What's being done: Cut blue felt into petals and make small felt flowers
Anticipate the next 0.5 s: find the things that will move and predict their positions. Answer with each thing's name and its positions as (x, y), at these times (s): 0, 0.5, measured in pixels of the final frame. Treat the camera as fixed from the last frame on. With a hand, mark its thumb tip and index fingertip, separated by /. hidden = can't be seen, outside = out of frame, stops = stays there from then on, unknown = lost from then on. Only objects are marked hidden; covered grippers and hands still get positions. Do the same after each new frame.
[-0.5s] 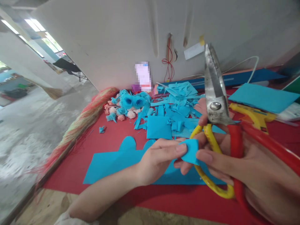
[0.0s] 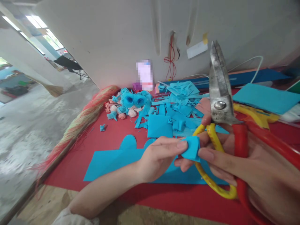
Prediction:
right hand: (194, 145)/(196, 132) (192, 145)/(196, 141)

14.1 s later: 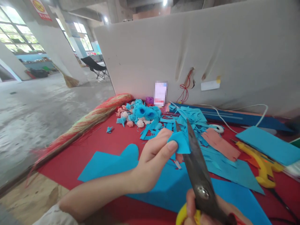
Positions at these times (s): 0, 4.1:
small folded blue felt piece: (180, 142) (205, 195)
left hand: (173, 142)/(179, 168) (208, 194)/(216, 218)

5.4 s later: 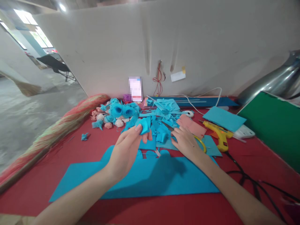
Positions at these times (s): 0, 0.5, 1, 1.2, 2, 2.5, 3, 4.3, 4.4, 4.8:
small folded blue felt piece: (143, 126) (144, 126) (144, 127) (145, 127) (165, 151) (165, 156) (164, 173) (165, 169) stops
left hand: (140, 125)/(142, 140) (141, 126)/(145, 143) (140, 126)/(143, 145) (142, 126)/(144, 147) (162, 154)/(165, 166) (163, 159)/(163, 159) (166, 176)/(167, 178) (165, 170)/(170, 171) stops
right hand: (172, 138)/(173, 138) (173, 138)/(173, 138) (173, 138)/(171, 136) (173, 137)/(174, 137) (167, 154)/(176, 138) (169, 158)/(177, 146) (180, 171)/(183, 160) (175, 153)/(170, 156) (174, 153)/(169, 156) (173, 147)/(170, 151)

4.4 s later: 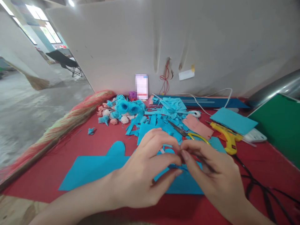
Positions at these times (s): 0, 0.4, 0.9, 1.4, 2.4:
left hand: (177, 168)/(180, 169) (177, 168)/(181, 168) (179, 170)/(181, 171) (180, 170)/(182, 172) (173, 162)/(180, 162)
right hand: (185, 152)/(181, 155) (184, 146)/(182, 150) (193, 135)/(198, 155) (190, 137)/(192, 149) (187, 141)/(185, 142)

